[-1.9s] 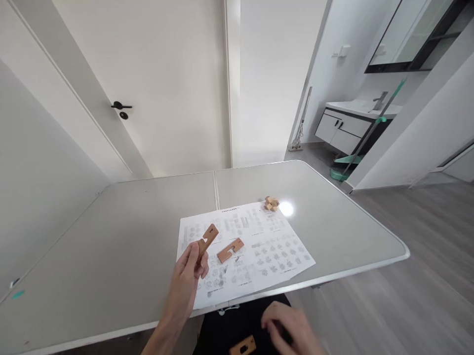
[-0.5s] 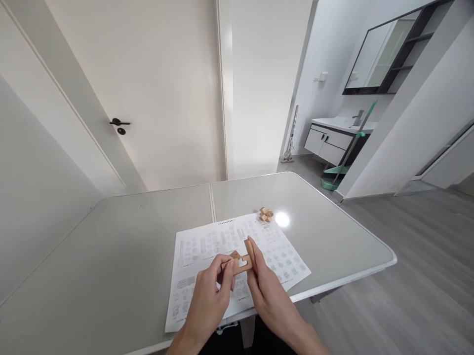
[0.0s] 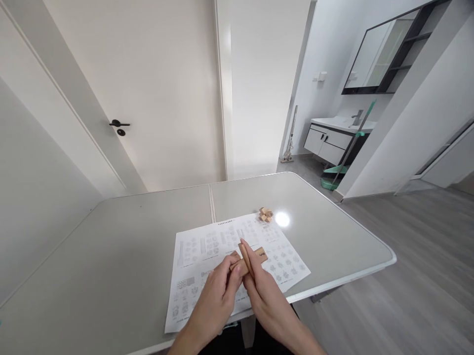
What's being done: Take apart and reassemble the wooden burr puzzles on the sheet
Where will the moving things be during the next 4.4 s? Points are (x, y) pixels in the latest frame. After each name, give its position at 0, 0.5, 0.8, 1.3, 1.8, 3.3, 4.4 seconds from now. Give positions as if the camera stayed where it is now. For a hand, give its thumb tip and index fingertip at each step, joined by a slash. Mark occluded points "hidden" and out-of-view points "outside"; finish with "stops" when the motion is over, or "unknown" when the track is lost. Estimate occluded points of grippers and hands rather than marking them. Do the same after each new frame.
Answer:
flat notched wooden puzzle piece: (252, 260) (246, 256) (247, 256) (244, 255) (236, 254) (218, 248) (231, 239)
flat slotted wooden puzzle piece: (246, 259) (240, 263) (236, 260) (234, 260) (226, 262) (212, 254) (222, 236)
flat wooden puzzle piece with side notch: hidden hidden hidden hidden hidden (244, 235) (231, 209)
left hand: (243, 265)/(246, 278) (235, 262)/(239, 275) (236, 264)/(240, 279) (237, 267)/(243, 274) (229, 266)/(234, 278) (207, 256)/(212, 265) (221, 231)/(225, 241)
right hand: (244, 275)/(242, 241) (247, 281)/(242, 246) (250, 287)/(239, 257) (249, 286)/(241, 258) (242, 285)/(233, 259) (248, 243)/(255, 227) (239, 209)/(236, 220)

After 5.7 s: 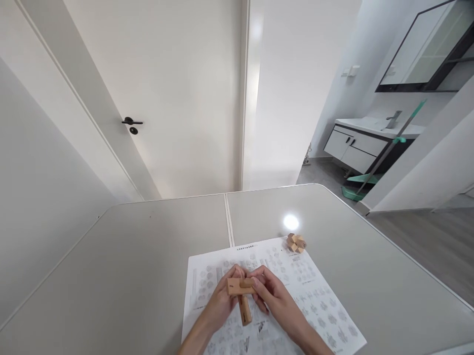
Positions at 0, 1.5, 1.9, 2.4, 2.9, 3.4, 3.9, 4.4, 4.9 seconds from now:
flat notched wooden puzzle piece: (246, 283) (287, 301) (293, 302) (289, 307) (285, 306) (314, 278) (315, 266) stops
flat slotted wooden puzzle piece: (245, 307) (285, 327) (292, 331) (288, 339) (279, 330) (315, 280) (315, 267) stops
flat wooden puzzle piece with side notch: (240, 286) (275, 302) (279, 302) (271, 312) (266, 309) (311, 276) (313, 266) stops
left hand: (241, 270)/(243, 287) (284, 278)/(288, 294) (287, 276)/(293, 294) (283, 280)/(290, 300) (277, 277)/(286, 299) (237, 266)/(238, 269) (203, 271)/(200, 258) (199, 270)/(194, 256) (199, 270)/(194, 257)
right hand: (254, 276)/(252, 286) (292, 299)/(289, 306) (296, 300)/(298, 311) (291, 307)/(287, 311) (294, 312)/(288, 320) (328, 277)/(325, 286) (326, 261)/(323, 266) (330, 276)/(332, 276) (309, 300)/(305, 306)

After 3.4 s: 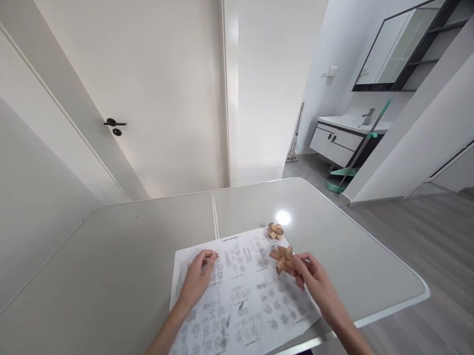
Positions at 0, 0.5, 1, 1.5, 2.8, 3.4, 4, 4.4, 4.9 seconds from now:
flat notched wooden puzzle piece: (284, 259) (287, 251) stops
flat slotted wooden puzzle piece: (284, 261) (287, 252) stops
flat wooden puzzle piece with side notch: (282, 258) (286, 251) stops
light wooden burr puzzle: (276, 232) (276, 232) (276, 232) (276, 232) (276, 229) (251, 241) (244, 256) (246, 270) (247, 273)
left hand: (217, 255)/(220, 258) (188, 264)/(185, 253) (184, 263)/(180, 252) (184, 264)/(180, 253) (182, 263)/(179, 254) (195, 262)/(196, 254) (250, 263)/(249, 246) (255, 292)/(253, 258) (253, 292)/(252, 259)
right hand: (294, 257)/(294, 266) (295, 245)/(295, 250) (298, 257)/(302, 258) (281, 280)/(279, 286) (256, 239)/(270, 226) (250, 254)/(251, 249) (255, 266)/(249, 263) (252, 282)/(249, 295) (251, 284)/(246, 302)

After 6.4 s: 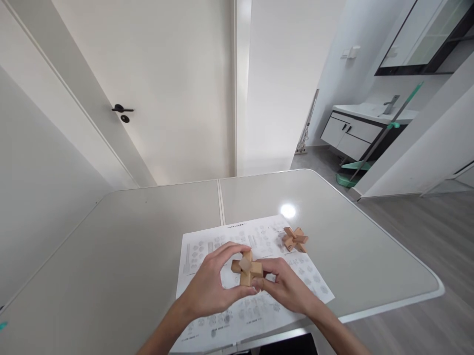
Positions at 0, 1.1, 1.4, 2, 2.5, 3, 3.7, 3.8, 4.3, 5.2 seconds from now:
light wooden burr puzzle: (247, 268) (243, 261) (238, 261) (215, 267) (236, 268) (257, 273) (260, 273) (262, 278) (236, 264) (237, 265)
left hand: (259, 291)/(254, 253) (252, 277)/(248, 244) (245, 272)/(242, 243) (220, 272)/(216, 248) (244, 276)/(244, 247) (265, 300)/(272, 249) (272, 289)/(270, 252) (263, 277)/(266, 257) (234, 255)/(224, 267) (246, 280)/(243, 253)
right hand: (249, 279)/(255, 291) (246, 276)/(242, 266) (251, 257)/(238, 251) (239, 275)/(232, 258) (242, 267)/(236, 255) (256, 267)/(249, 245) (254, 250)/(247, 246) (251, 252)/(245, 248) (248, 248)/(243, 244) (252, 258)/(244, 249)

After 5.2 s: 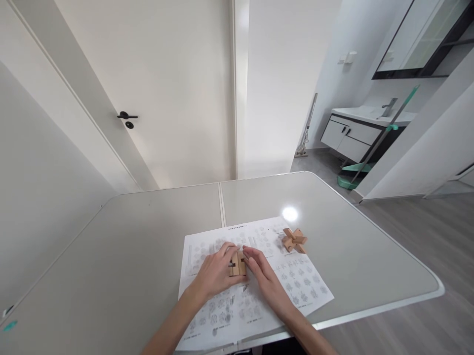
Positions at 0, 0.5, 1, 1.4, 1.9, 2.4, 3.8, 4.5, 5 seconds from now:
flat notched wooden puzzle piece: (294, 241) (294, 241) (294, 241) (292, 240) (257, 270) (262, 273) (265, 285) (235, 275) (240, 274)
flat slotted wooden puzzle piece: (294, 241) (294, 241) (294, 241) (292, 242) (259, 273) (262, 274) (260, 276) (232, 268) (238, 267)
flat wooden puzzle piece with side notch: (293, 240) (293, 240) (293, 240) (293, 242) (259, 275) (269, 276) (297, 304) (286, 292) (304, 323)
light wooden burr puzzle: (237, 264) (190, 250) (184, 250) (183, 254) stops
left hand: (246, 279)/(243, 253) (202, 253)/(194, 241) (193, 250)/(181, 240) (184, 273)/(177, 266) (252, 293)/(246, 262) (261, 292)/(259, 262) (277, 315)/(266, 266) (246, 293)/(233, 259) (251, 294)/(237, 260)
right hand: (251, 257)/(244, 249) (269, 275)/(262, 270) (285, 279)/(279, 281) (297, 238)/(310, 248) (275, 270)/(281, 276) (280, 275)/(279, 274) (294, 272)/(280, 268) (277, 264)/(275, 266) (273, 269)/(269, 262)

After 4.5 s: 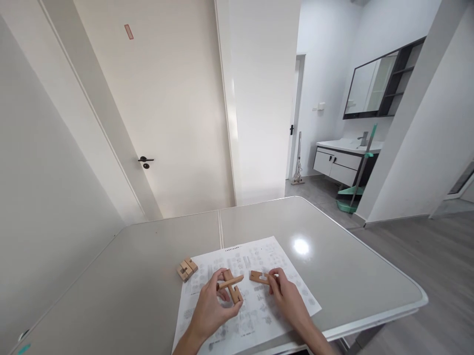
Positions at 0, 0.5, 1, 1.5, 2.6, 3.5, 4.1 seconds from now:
flat notched wooden puzzle piece: (233, 290) (237, 288) (242, 297) (246, 292) (244, 287) (241, 279) (254, 283)
flat slotted wooden puzzle piece: (230, 283) (235, 281) (238, 288) (242, 279) (251, 269) (271, 262) (260, 271)
left hand: (240, 301)/(230, 270) (243, 298)/(233, 272) (247, 310)/(240, 278) (250, 306)/(245, 274) (250, 288)/(247, 263) (255, 276)/(252, 287) (258, 286)/(249, 284)
right hand: (269, 276)/(269, 280) (265, 279)/(262, 274) (251, 282)/(250, 287) (255, 273)/(252, 278) (255, 270)/(254, 273) (275, 260)/(272, 261) (271, 270)/(264, 269)

